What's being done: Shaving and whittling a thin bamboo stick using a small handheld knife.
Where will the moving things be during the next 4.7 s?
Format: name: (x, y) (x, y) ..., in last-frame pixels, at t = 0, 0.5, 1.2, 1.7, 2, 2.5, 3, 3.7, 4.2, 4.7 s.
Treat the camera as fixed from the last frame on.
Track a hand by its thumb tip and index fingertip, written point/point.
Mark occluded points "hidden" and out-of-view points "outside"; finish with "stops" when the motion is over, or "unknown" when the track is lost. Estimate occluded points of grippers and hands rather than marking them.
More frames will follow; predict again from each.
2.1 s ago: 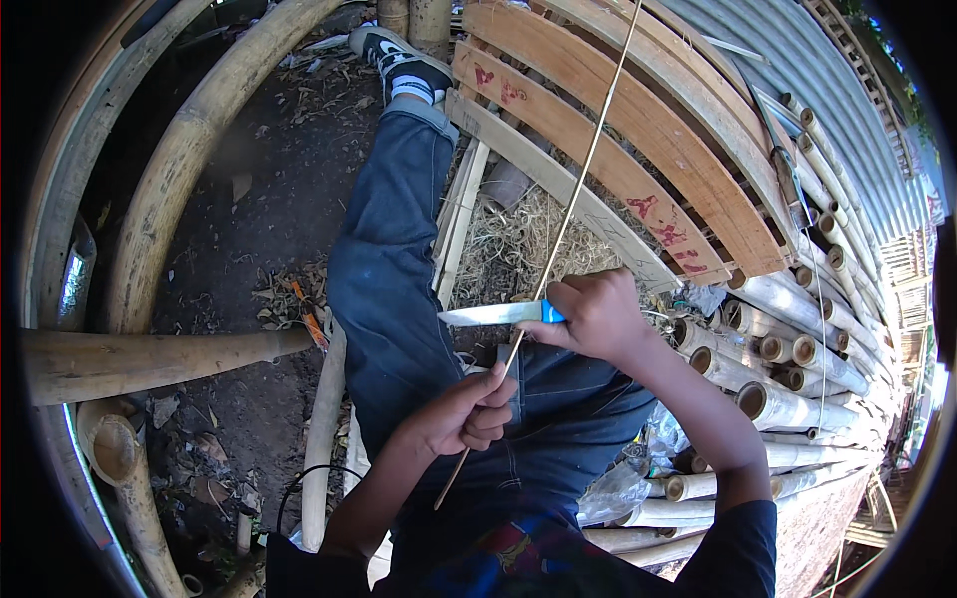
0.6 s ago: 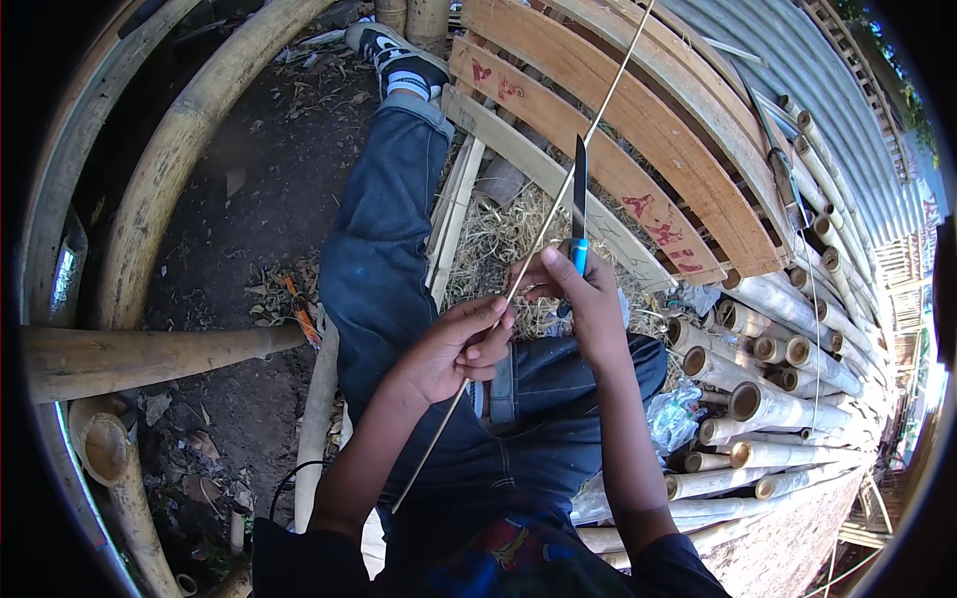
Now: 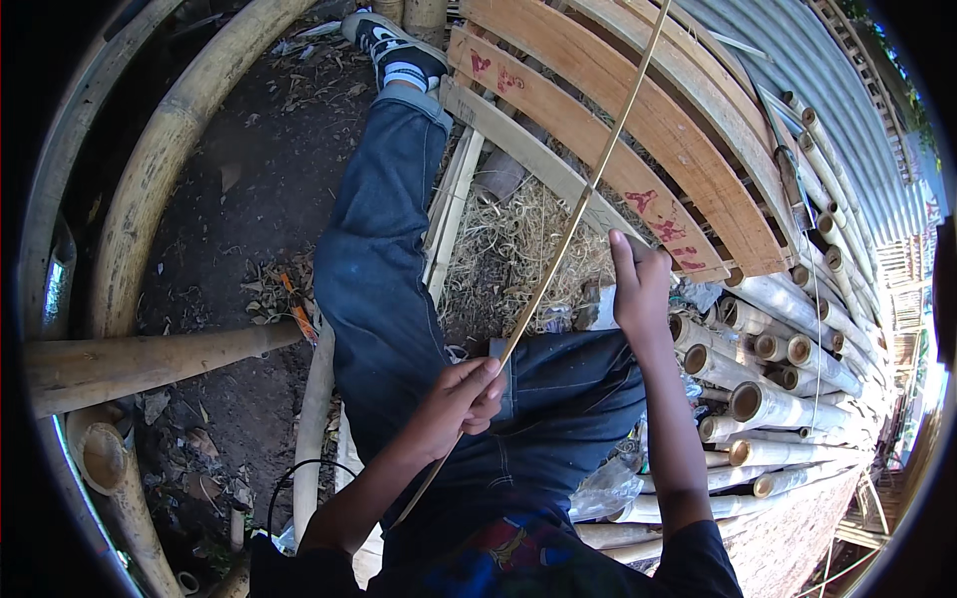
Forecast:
thin bamboo stick: (550, 274) (552, 270) (543, 268) (551, 255) (553, 244) (534, 259) (567, 272) (565, 276) (563, 279) (555, 293)
small knife with blue handle: (628, 236) (619, 207) (564, 262) (612, 215) (618, 210) (574, 244) (613, 241) (562, 293) (622, 227) (644, 200)
left hand: (490, 359)/(488, 396) (491, 373)/(488, 408) (477, 382)/(468, 416) (465, 385)/(457, 421) (468, 372)/(463, 409) (501, 289)/(512, 334) (513, 340)/(496, 381) unknown
right hand: (601, 242)/(610, 276) (598, 222)/(615, 258) (570, 257)/(598, 279) (579, 231)/(591, 258) (566, 231)/(595, 243) (530, 274)/(562, 296) (588, 264)/(605, 280) (570, 301)/(600, 307) (594, 246)/(620, 269) (614, 221)/(631, 257)

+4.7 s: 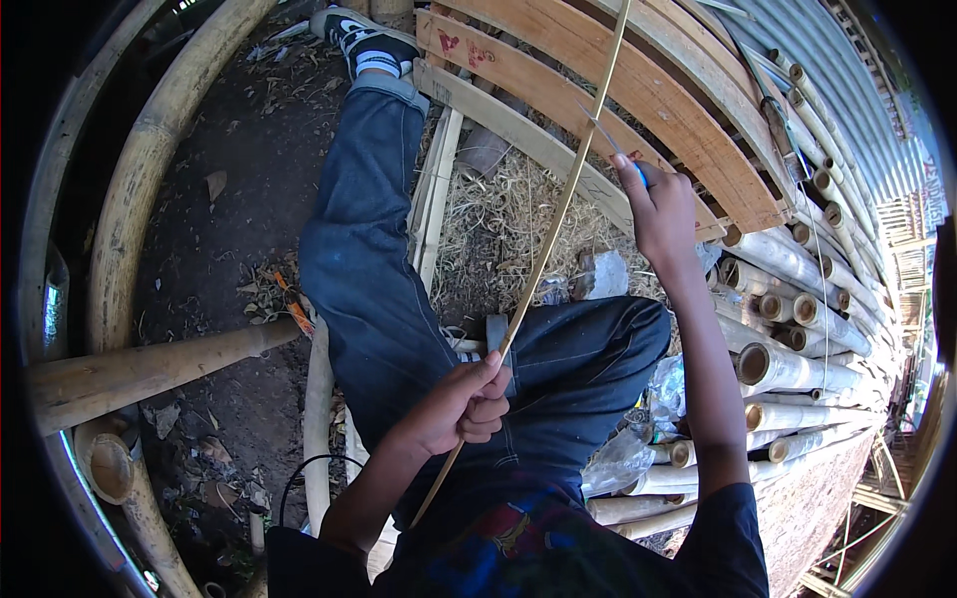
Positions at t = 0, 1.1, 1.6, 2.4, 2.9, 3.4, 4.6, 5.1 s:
thin bamboo stick: (541, 262) hidden (515, 252) (541, 254) (564, 270) (556, 263) (545, 256) (536, 258)
small knife with blue handle: (627, 158) (607, 162) (521, 268) (533, 280) (623, 156) (636, 168) (612, 188) (533, 280)
right hand: (596, 183)/(619, 219) (576, 184)/(600, 221) (526, 264)/(565, 272) (542, 275)/(576, 275) (607, 175)/(615, 210) (592, 180)/(589, 198) (575, 208)/(575, 223) (530, 289)/(547, 296)

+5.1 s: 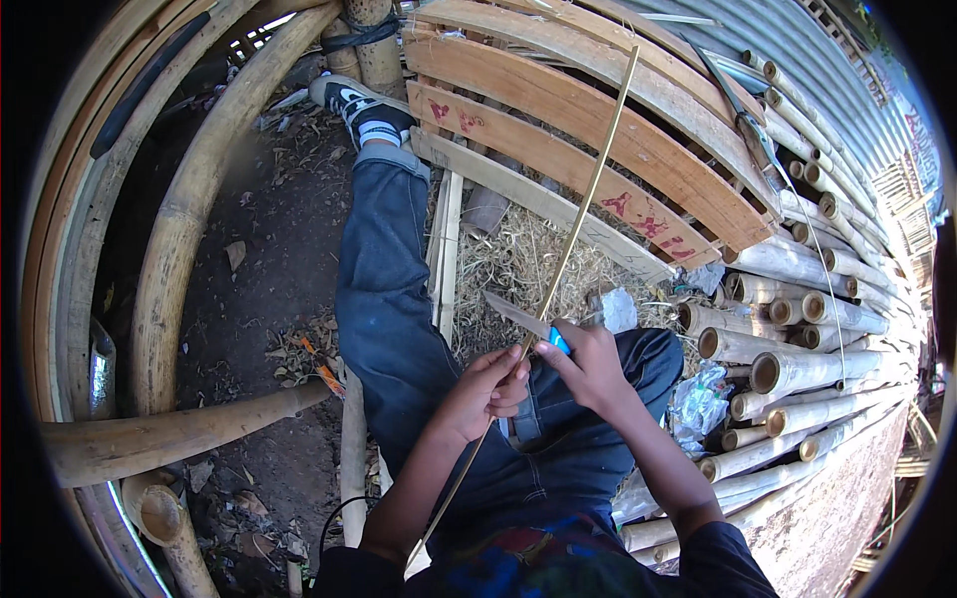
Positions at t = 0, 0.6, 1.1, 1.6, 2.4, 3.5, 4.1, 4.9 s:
thin bamboo stick: (543, 309) (548, 303) (532, 297) (547, 340) (475, 372) (515, 389) (520, 390) (510, 395)
small knife with blue handle: (543, 329) (537, 332) (587, 223) (589, 281) (504, 339) (529, 337) (517, 358) (661, 266)
left hand: (514, 346)/(518, 375) (521, 350)/(520, 380) (519, 337)/(516, 369) (510, 387)/(506, 421) (448, 411)/(432, 441) (476, 423)/(457, 457) (483, 424)/(473, 461) unknown
right hand: (541, 338)/(558, 341) (533, 348)/(568, 341) (575, 241)/(593, 259) (585, 298)/(618, 315) (486, 368)/(552, 364) (527, 377)/(614, 355) (518, 399)/(598, 371) (628, 311)/(671, 322)

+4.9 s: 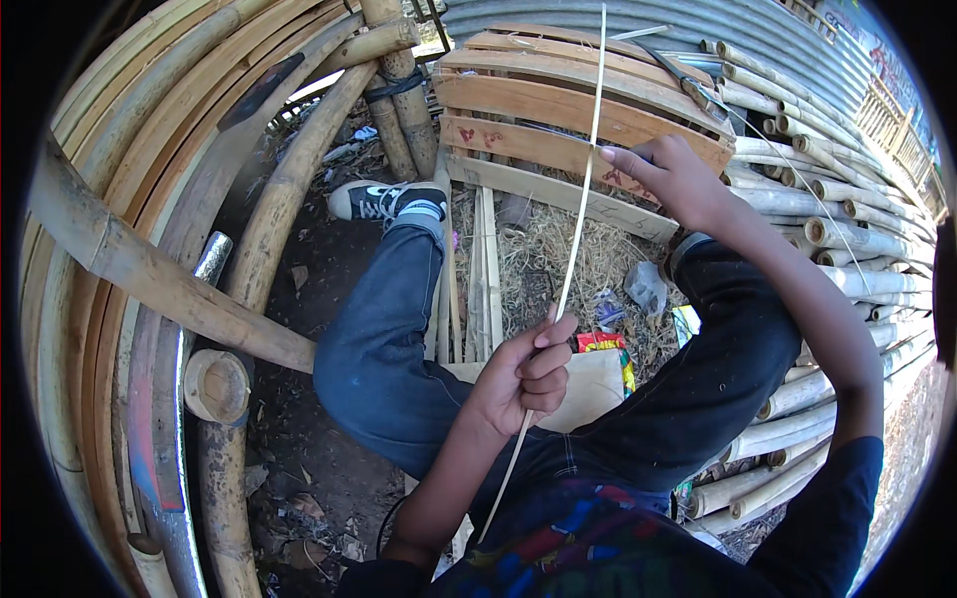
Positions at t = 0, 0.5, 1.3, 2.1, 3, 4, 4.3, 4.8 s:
thin bamboo stick: (546, 260) (541, 259) (507, 193) (522, 209) hidden (515, 191) (517, 193) (519, 208)
small knife with blue handle: (616, 151) (576, 156) (525, 174) (597, 110) (629, 224) (545, 164) (533, 184) (550, 158)
right hand: (601, 173)/(647, 199) (567, 165)/(623, 187) (523, 181)/(548, 199) (602, 125)/(632, 146) (644, 235)/(652, 239) (533, 174)/(562, 198) (528, 187)/(554, 204) (543, 174)/(564, 198)

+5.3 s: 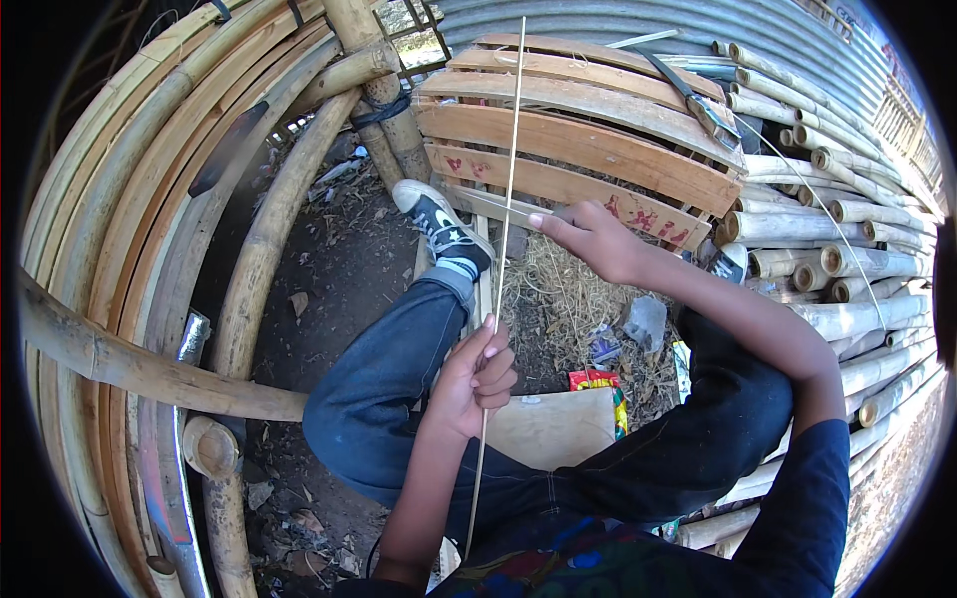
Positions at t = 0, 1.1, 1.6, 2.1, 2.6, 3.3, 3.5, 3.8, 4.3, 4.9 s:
thin bamboo stick: hidden (550, 255) (531, 264) (522, 271) (515, 273) (531, 274) (530, 273) (518, 266) (519, 272) (506, 279)
small knife with blue handle: (526, 211) (553, 272) (545, 259) (540, 252) (542, 225) (519, 290) (524, 291) (527, 267) (526, 273) (552, 199)
right hand: (538, 220)/(562, 243) (558, 261)/(585, 275) (540, 271)/(573, 282) (534, 261)/(570, 272) (530, 247)/(565, 266) (523, 293)/(564, 289) (530, 267)/(567, 275) (534, 253)/(569, 266) (533, 246)/(564, 259) (538, 230)/(574, 245)

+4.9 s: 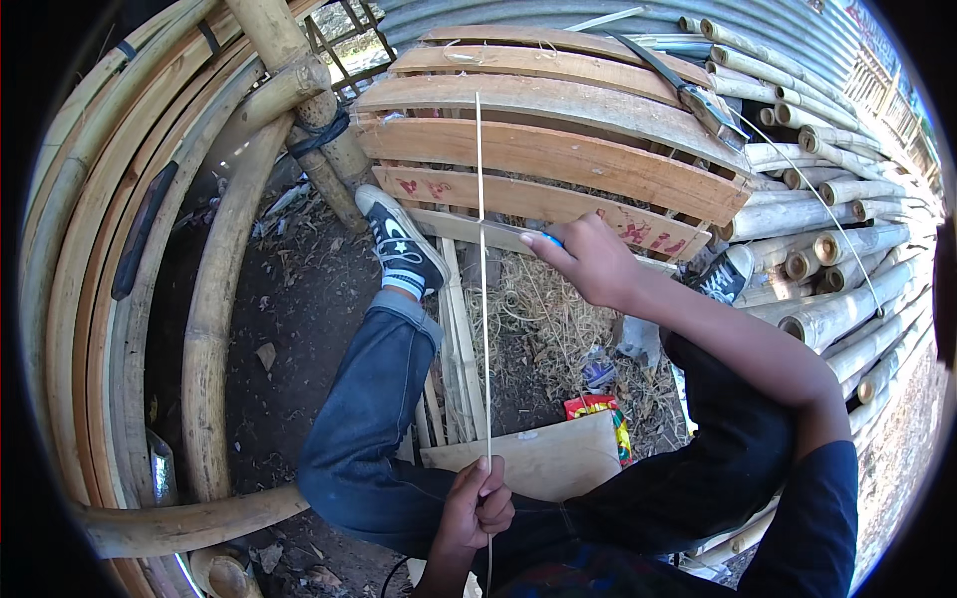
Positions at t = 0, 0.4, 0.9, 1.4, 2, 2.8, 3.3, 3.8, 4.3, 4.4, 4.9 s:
thin bamboo stick: (486, 332) (497, 344) (512, 348) hidden hidden (491, 348) (446, 337) (458, 332) (489, 349) (481, 344) (512, 347)
small knife with blue handle: (531, 233) (513, 315) (524, 289) (519, 278) (501, 323) (498, 368) (508, 299) (475, 307) (493, 352) (485, 337) (536, 211)
left hand: (476, 458)/(485, 492) (489, 465)/(493, 498) (494, 470)/(498, 504) unknown
right hand: (519, 278)/(562, 283) (518, 289)/(562, 292) (526, 284)/(564, 291) (508, 322)/(550, 322) (500, 311)/(542, 318) (504, 323)/(545, 321) (505, 324)/(541, 321) (475, 357)/(520, 338) (501, 334)/(544, 326) (498, 336)/(540, 325) (503, 263)/(539, 254)

